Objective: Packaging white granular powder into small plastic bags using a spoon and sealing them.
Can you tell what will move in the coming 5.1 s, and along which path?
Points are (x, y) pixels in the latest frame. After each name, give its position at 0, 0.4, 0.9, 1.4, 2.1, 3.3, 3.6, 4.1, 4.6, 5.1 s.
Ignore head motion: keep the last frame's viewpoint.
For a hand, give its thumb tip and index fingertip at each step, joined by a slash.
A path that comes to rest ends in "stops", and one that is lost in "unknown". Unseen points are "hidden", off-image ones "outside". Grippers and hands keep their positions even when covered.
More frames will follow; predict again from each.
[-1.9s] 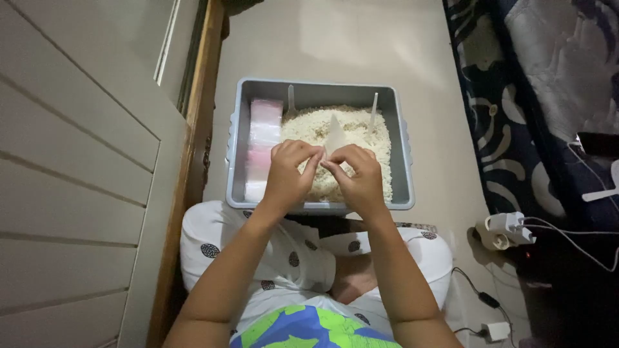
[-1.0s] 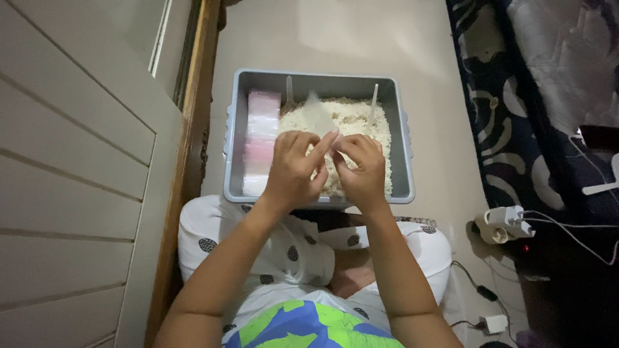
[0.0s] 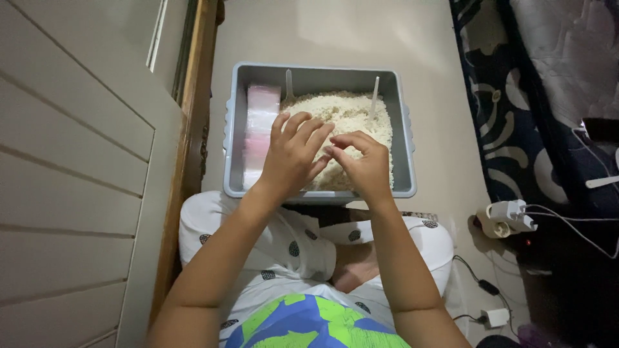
white plastic spoon: (374, 98) (374, 98) (373, 104) (378, 107) (387, 117) (350, 133) (361, 128) (383, 105) (380, 126) (386, 123)
left hand: (330, 150)/(334, 126) (330, 157)/(330, 128) (323, 157)/(320, 127) (326, 161)/(324, 124) (324, 159)/(317, 126) (325, 162)/(318, 132) (324, 162)/(317, 132) (324, 154)/(316, 123) (325, 157)/(317, 125) (325, 162)/(319, 128)
right hand: (327, 149)/(330, 139) (357, 126)/(360, 115) (370, 105)/(370, 104) (387, 96)/(388, 94) (399, 106)/(396, 106) (357, 128)/(359, 128) (371, 126)/(373, 124) (394, 98)/(395, 96) (380, 122)/(380, 119) (408, 109)/(406, 110)

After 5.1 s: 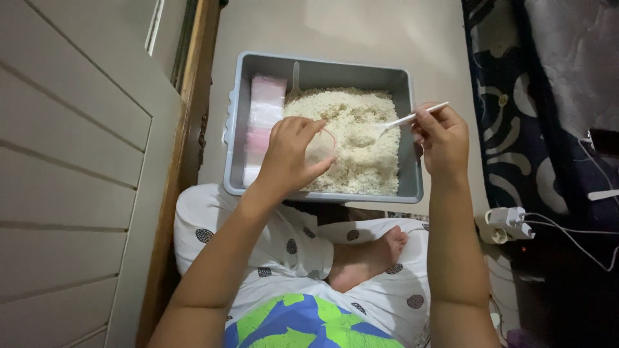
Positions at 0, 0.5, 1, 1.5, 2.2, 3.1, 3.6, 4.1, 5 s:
white plastic spoon: (397, 123) (375, 127) (353, 142) (402, 102) (390, 131) (391, 126) (383, 119) (360, 134) (387, 122)
right hand: (420, 110)/(417, 110) (385, 119)/(387, 115) (358, 142)/(357, 140) (414, 97)/(412, 96) (395, 127)/(395, 121) (409, 116)/(408, 117) (401, 105)/(400, 104) (371, 131)/(373, 131) (384, 122)/(383, 119)

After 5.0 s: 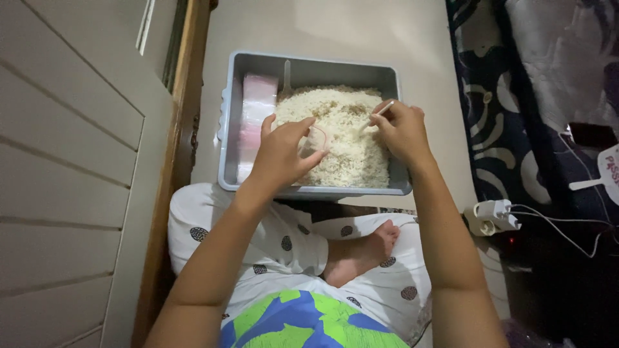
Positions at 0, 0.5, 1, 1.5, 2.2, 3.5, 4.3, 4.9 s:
small clear zip bag: (312, 141) (311, 139) (319, 135) (327, 144) (322, 146) (348, 138) (320, 152) (322, 157)
left hand: (323, 154)/(314, 119) (323, 151)/(315, 116) (312, 133)/(304, 105) (317, 141)/(319, 138) (314, 140)/(316, 140) (293, 147)/(306, 153) (313, 130)/(315, 135) (319, 137)/(317, 137)
right hand: (372, 117)/(372, 115) (332, 157)/(337, 145) (326, 137)/(330, 133) (342, 141)/(341, 137) (328, 142)/(328, 141) (368, 127)/(364, 128) (333, 133)/(332, 132) (331, 136)/(329, 137)

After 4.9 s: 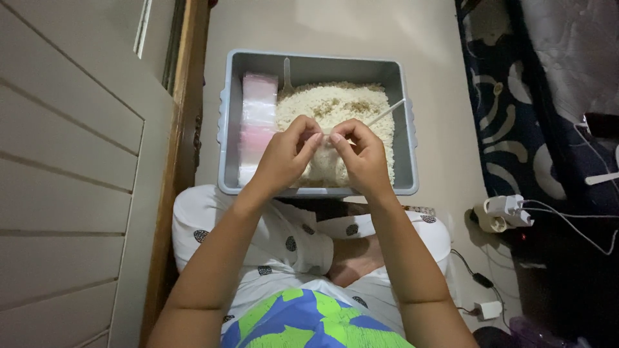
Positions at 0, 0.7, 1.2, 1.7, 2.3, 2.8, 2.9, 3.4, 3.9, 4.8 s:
small clear zip bag: (325, 157) (326, 157) (323, 160) (322, 153) (324, 136) (320, 124) (323, 123) (334, 122) (334, 129) (334, 149)
left hand: (321, 136)/(320, 135) (317, 136)/(317, 138) (317, 137)/(313, 138) (312, 132)/(310, 134) (313, 129)/(312, 128) (320, 132)/(312, 131) (333, 146)/(321, 122) (329, 139)/(318, 128) (327, 144)/(324, 150) (331, 144)/(324, 156)
right hand: (333, 134)/(331, 136) (336, 134)/(334, 133) (325, 135)/(324, 136) (336, 134)/(336, 135) (322, 155)/(331, 153) (325, 151)/(330, 156) (329, 150)/(333, 157) (336, 146)/(338, 146) (331, 141)/(330, 141) (337, 138)/(334, 141)

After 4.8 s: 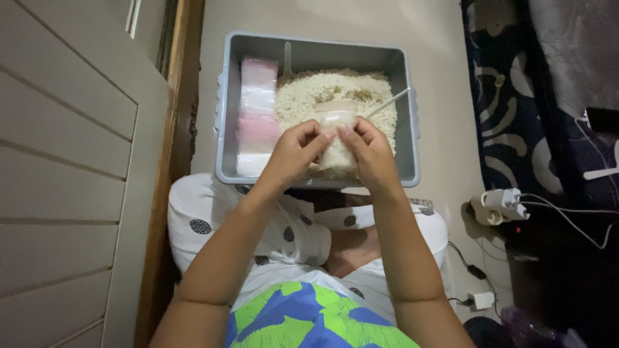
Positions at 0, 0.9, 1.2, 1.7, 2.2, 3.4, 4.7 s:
small clear zip bag: (337, 139) (336, 148) (329, 143) (311, 122) (313, 120) (346, 127) (490, 146)
left hand: (333, 134)/(326, 147) (332, 133)/(326, 142) (320, 124)/(317, 135) (307, 113)/(308, 112) (317, 127)/(309, 114) (321, 102)/(333, 118) (479, 126)/(476, 134)
right hand: (340, 128)/(336, 131) (345, 126)/(335, 130) (327, 138)/(329, 146) (322, 146)/(324, 158) (323, 149)/(325, 158) (352, 156)/(353, 169) (487, 165)/(484, 167)

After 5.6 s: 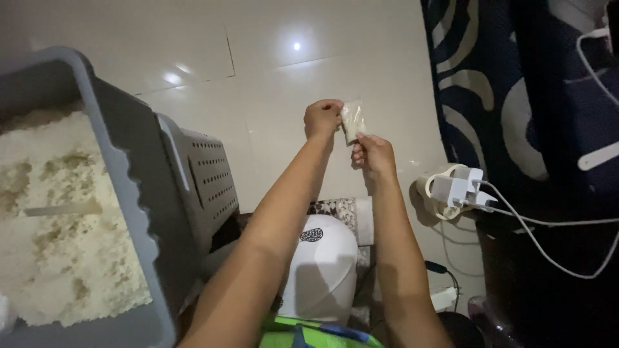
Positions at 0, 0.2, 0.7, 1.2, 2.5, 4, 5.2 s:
left hand: (338, 107)/(342, 105) (341, 108)/(343, 105) (336, 117)/(334, 113) (330, 137)/(340, 134) (13, 261)/outside outside outside
right hand: (357, 136)/(354, 141) (358, 134)/(354, 141) (364, 144)/(359, 149) (342, 152)/(336, 156) outside outside outside

